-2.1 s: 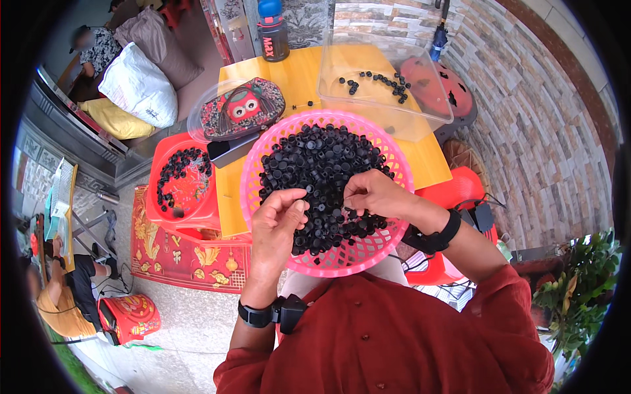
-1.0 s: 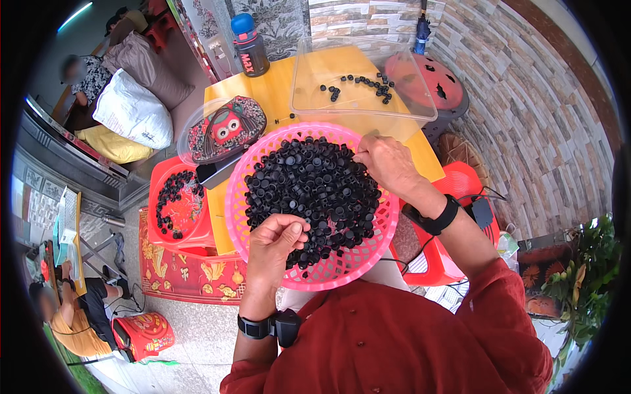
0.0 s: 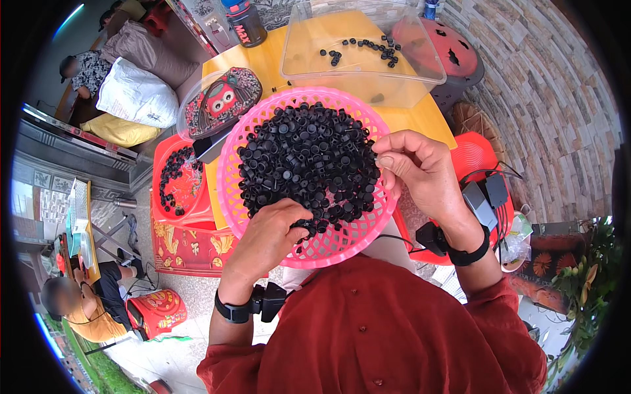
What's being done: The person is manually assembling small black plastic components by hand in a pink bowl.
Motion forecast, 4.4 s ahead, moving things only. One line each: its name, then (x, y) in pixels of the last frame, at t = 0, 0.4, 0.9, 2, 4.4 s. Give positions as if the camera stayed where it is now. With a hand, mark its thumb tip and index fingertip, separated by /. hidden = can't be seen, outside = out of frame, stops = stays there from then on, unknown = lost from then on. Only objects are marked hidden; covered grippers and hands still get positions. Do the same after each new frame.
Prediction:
thin metal spring clip: (375, 154) (392, 170) (389, 194) (384, 215) hidden
left hand: (305, 231)/(310, 214) (304, 224)/(308, 213) (287, 233)/(289, 222) (316, 231)/(319, 220) (324, 241)/(321, 218)
right hand: (383, 157)/(375, 152) (398, 168)/(395, 174) (395, 189)/(393, 196) (391, 216)/(387, 214) (337, 238)/(334, 232)

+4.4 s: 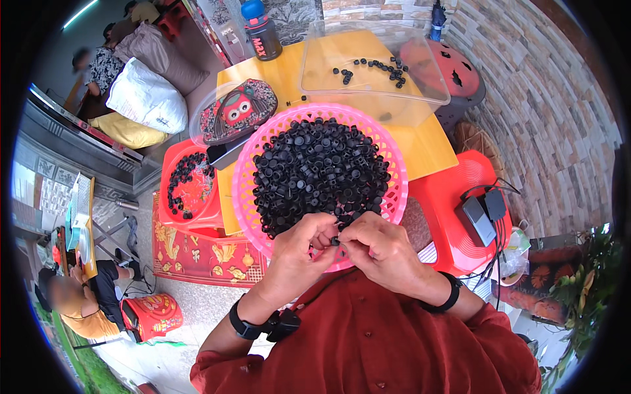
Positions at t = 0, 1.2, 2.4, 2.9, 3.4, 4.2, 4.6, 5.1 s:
small black plastic cap: (334, 240) (356, 234) (313, 224) (317, 224) (320, 228) (321, 227) (320, 228) (322, 233)
left hand: (335, 247)/(334, 224) (329, 237)/(316, 195) (306, 227)/(315, 215) (304, 224)/(319, 215) (314, 231)/(322, 217) (323, 235)/(324, 217) (323, 239)/(320, 220) (324, 242)/(322, 225)
right hand: (349, 244)/(346, 237) (369, 231)/(354, 233) (333, 235)/(331, 223) (332, 232)/(332, 222) (332, 234)/(331, 224) (333, 230)/(329, 223) (330, 230)/(329, 223) (331, 235)/(330, 228)

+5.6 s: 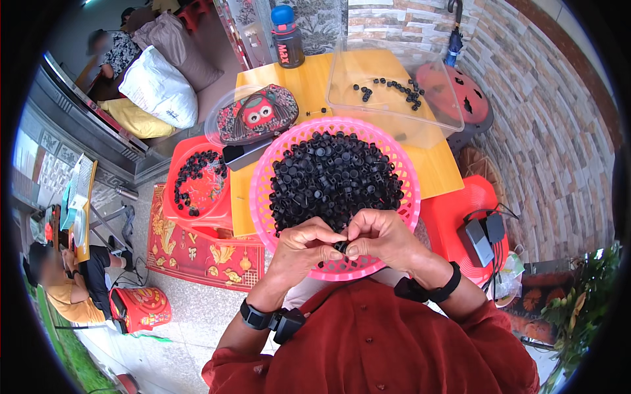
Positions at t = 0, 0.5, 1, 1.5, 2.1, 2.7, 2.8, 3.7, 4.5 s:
small black plastic cap: (341, 246) (340, 241) (382, 191) hidden hidden (422, 114) stops
left hand: (340, 253)/(342, 238) (343, 251)/(343, 233) (341, 231)/(332, 200) (317, 242)/(321, 221) (304, 238)/(310, 225) (315, 234)/(314, 224) (321, 231)/(320, 222) (350, 219)/(348, 212) (331, 208)/(325, 203)
right hand: (347, 247)/(350, 238) (344, 243)/(348, 231) (394, 182)/(384, 182) (400, 154)/(391, 148) (366, 225)/(362, 225) (360, 228)/(359, 225) (359, 228)/(361, 229) (353, 211)/(355, 212) (334, 218)/(333, 211)

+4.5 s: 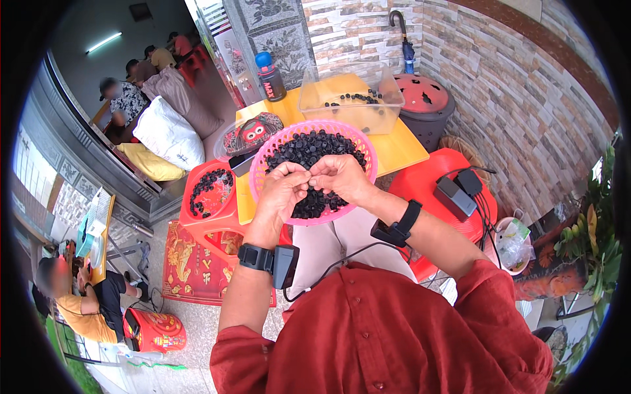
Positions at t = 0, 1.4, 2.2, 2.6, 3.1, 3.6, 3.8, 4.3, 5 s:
thin metal spring clip: hidden (336, 174) (324, 183) (325, 185) (327, 188) (329, 190) (332, 182) hidden hidden
left hand: (307, 173)/(302, 170) (307, 198)/(310, 190) (316, 195)/(319, 180) (321, 198)/(319, 183) (323, 187)/(322, 179) (323, 193)/(325, 190) (321, 188)/(322, 182) (326, 195)/(325, 187) (309, 191)/(312, 182)
right hand: (311, 182)/(310, 178) (341, 173)/(341, 175) (328, 185)/(329, 179) (331, 192)/(330, 184) (328, 188)/(321, 171) (329, 195)/(328, 182) (332, 186)/(333, 175) (333, 194)/(329, 180) (329, 189)/(324, 180)

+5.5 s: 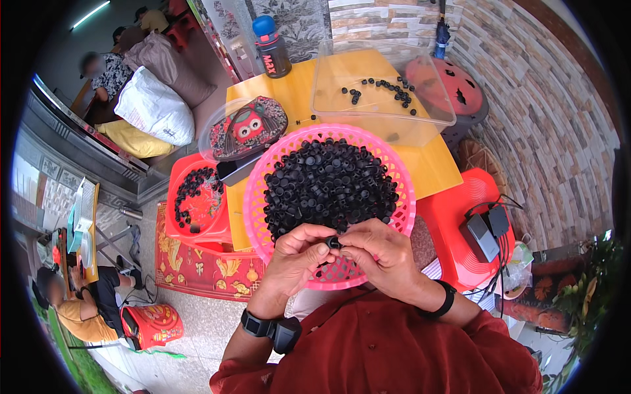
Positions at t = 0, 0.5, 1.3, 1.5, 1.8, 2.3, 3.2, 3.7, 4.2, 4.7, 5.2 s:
left hand: (323, 244)/(330, 230) (326, 249)/(331, 234) (333, 252)/(336, 235) (337, 253)/(336, 233) (338, 251)/(337, 238) (341, 251)/(341, 230) (330, 245)/(329, 223) (332, 249)/(333, 232) (334, 250)/(332, 234) stops
right hand: (348, 249)/(343, 238) (346, 253)/(341, 241) (347, 250)/(345, 240) (346, 249)/(345, 237) (347, 247)/(342, 234) (346, 244)/(340, 233) (340, 241)/(336, 228) (346, 248)/(340, 233) (348, 244)/(343, 231) (351, 240)/(343, 231) (350, 232)/(348, 230)

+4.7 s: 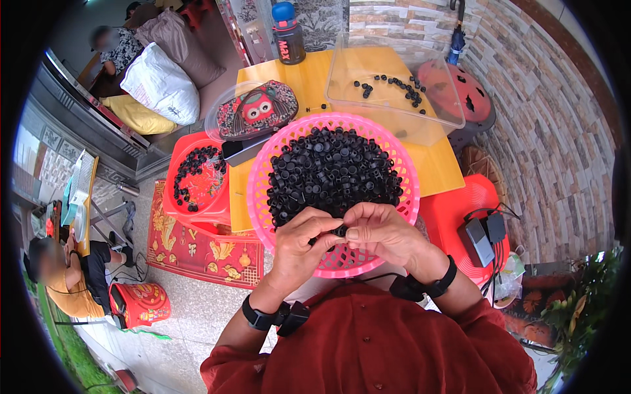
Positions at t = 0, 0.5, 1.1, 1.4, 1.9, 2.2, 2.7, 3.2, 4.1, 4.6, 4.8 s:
small black plastic cap: (341, 231) (342, 226) (344, 230) (345, 231) (351, 237) (351, 242) (349, 241) (350, 242) (362, 134) (365, 92) (365, 92)
left hand: (339, 237)/(339, 223) (339, 235)/(342, 220) (342, 237)/(344, 223) (344, 239)/(344, 224) (349, 243)/(351, 229) (347, 248)/(351, 233) (346, 246)/(350, 233) (348, 246)/(352, 233) (324, 246)/(328, 232) stops
right hand: (355, 229)/(348, 219) (355, 221)/(351, 219) (350, 232)/(351, 220) (353, 232)/(351, 220) (356, 241)/(352, 224) (357, 247)/(352, 228) (354, 242)/(354, 227) (357, 244)/(356, 229) (464, 98)/(451, 94) (357, 229)/(348, 223) (357, 229)/(353, 225)

